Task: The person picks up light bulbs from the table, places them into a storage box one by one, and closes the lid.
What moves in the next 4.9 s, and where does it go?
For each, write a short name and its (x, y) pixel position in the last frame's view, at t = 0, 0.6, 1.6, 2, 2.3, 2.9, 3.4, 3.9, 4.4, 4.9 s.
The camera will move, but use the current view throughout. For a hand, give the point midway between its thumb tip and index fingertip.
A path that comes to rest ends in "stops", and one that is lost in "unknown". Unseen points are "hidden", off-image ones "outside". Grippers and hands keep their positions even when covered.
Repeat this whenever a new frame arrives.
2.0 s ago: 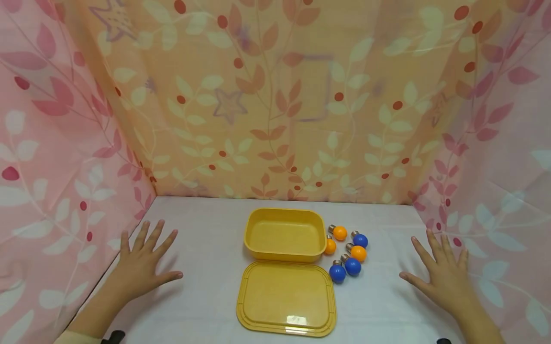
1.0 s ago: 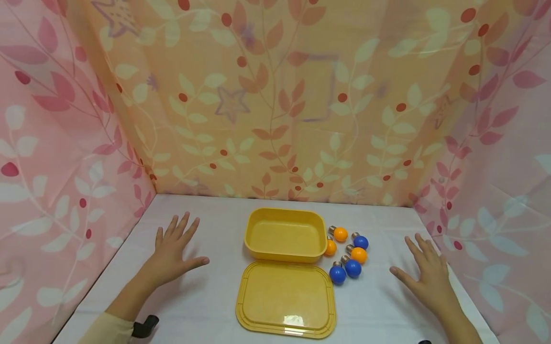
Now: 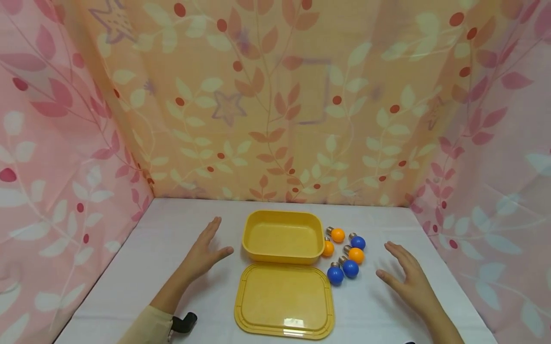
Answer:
blue light bulb: (350, 269) (350, 269) (350, 269) (350, 269) (350, 269) (348, 269) (349, 265) (348, 241) (327, 225) (308, 219)
left hand: (225, 235) (236, 235) (245, 240) stops
right hand: (382, 258) (369, 261) (361, 269) (355, 271) (353, 270) (350, 271) (351, 266) (351, 243) (329, 227) (309, 220)

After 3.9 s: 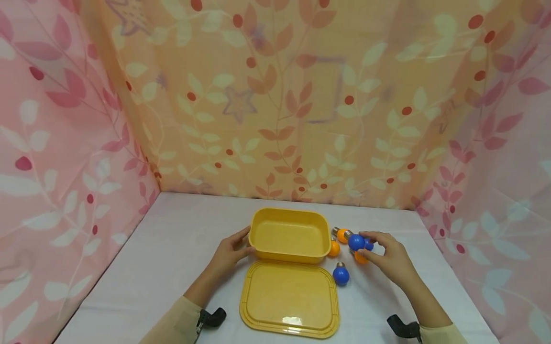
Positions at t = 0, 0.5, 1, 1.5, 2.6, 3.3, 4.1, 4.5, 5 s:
blue light bulb: (356, 242) (335, 225) (316, 219) (298, 218) (271, 238) (266, 245) (271, 247) stops
right hand: (358, 244) (337, 227) (317, 219) (299, 217) (271, 237) (265, 246) (270, 242) (276, 241) (289, 245)

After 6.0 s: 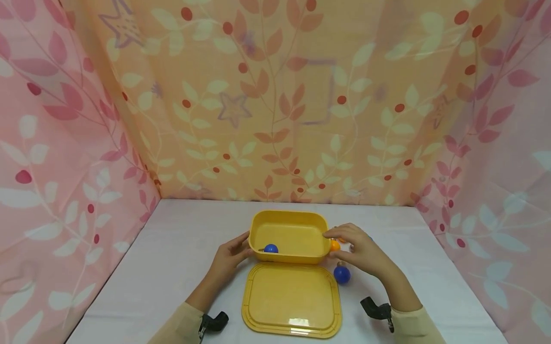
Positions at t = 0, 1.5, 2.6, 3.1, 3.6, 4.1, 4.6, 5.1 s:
blue light bulb: (365, 242) (365, 242) (366, 241) (367, 239) (368, 232) (360, 228) (346, 220) (327, 211)
right hand: (327, 248) (369, 239) (367, 243) (370, 240) (372, 234) (362, 228) (348, 220) (328, 212)

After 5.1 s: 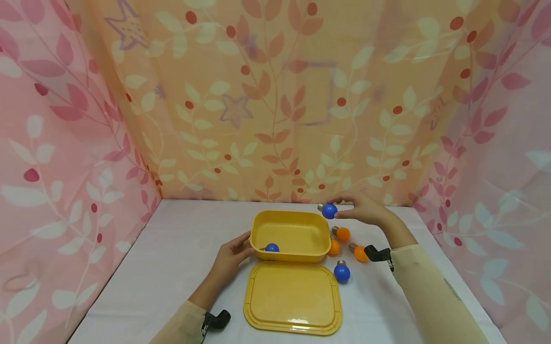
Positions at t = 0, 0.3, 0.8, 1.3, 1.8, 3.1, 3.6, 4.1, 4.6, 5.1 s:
blue light bulb: (328, 210) (316, 207) (296, 207) (282, 211) (272, 219) (264, 236) stops
right hand: (329, 211) (317, 207) (297, 206) (283, 210) (273, 219) (264, 235) (267, 228) (281, 227) (298, 225) (319, 233)

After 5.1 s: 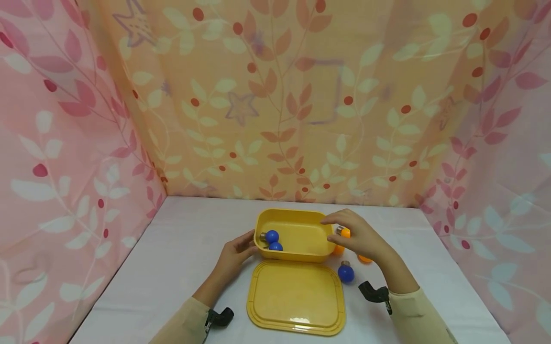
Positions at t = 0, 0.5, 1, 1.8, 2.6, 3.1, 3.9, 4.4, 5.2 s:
orange light bulb: (364, 258) (364, 258) (364, 258) (364, 258) (367, 254) (369, 253) (370, 240) (366, 230) (338, 208)
right hand: (324, 233) (344, 237) (362, 235) (367, 250) (366, 254) (367, 253) (372, 241) (366, 232) (339, 208)

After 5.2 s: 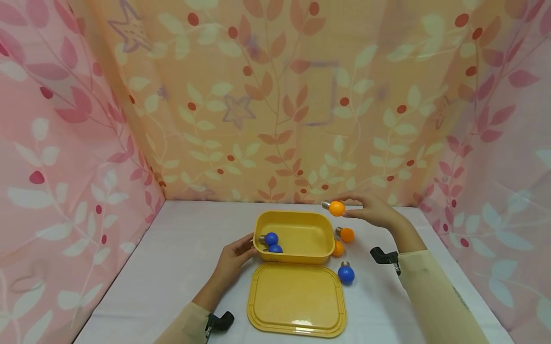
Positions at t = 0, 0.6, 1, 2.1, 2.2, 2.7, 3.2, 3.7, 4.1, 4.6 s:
orange light bulb: (336, 208) (312, 202) (295, 204) (274, 224) stops
right hand: (337, 209) (312, 202) (294, 203) (274, 223) (273, 224) (271, 226) (276, 216) (287, 213) (297, 214) (314, 219)

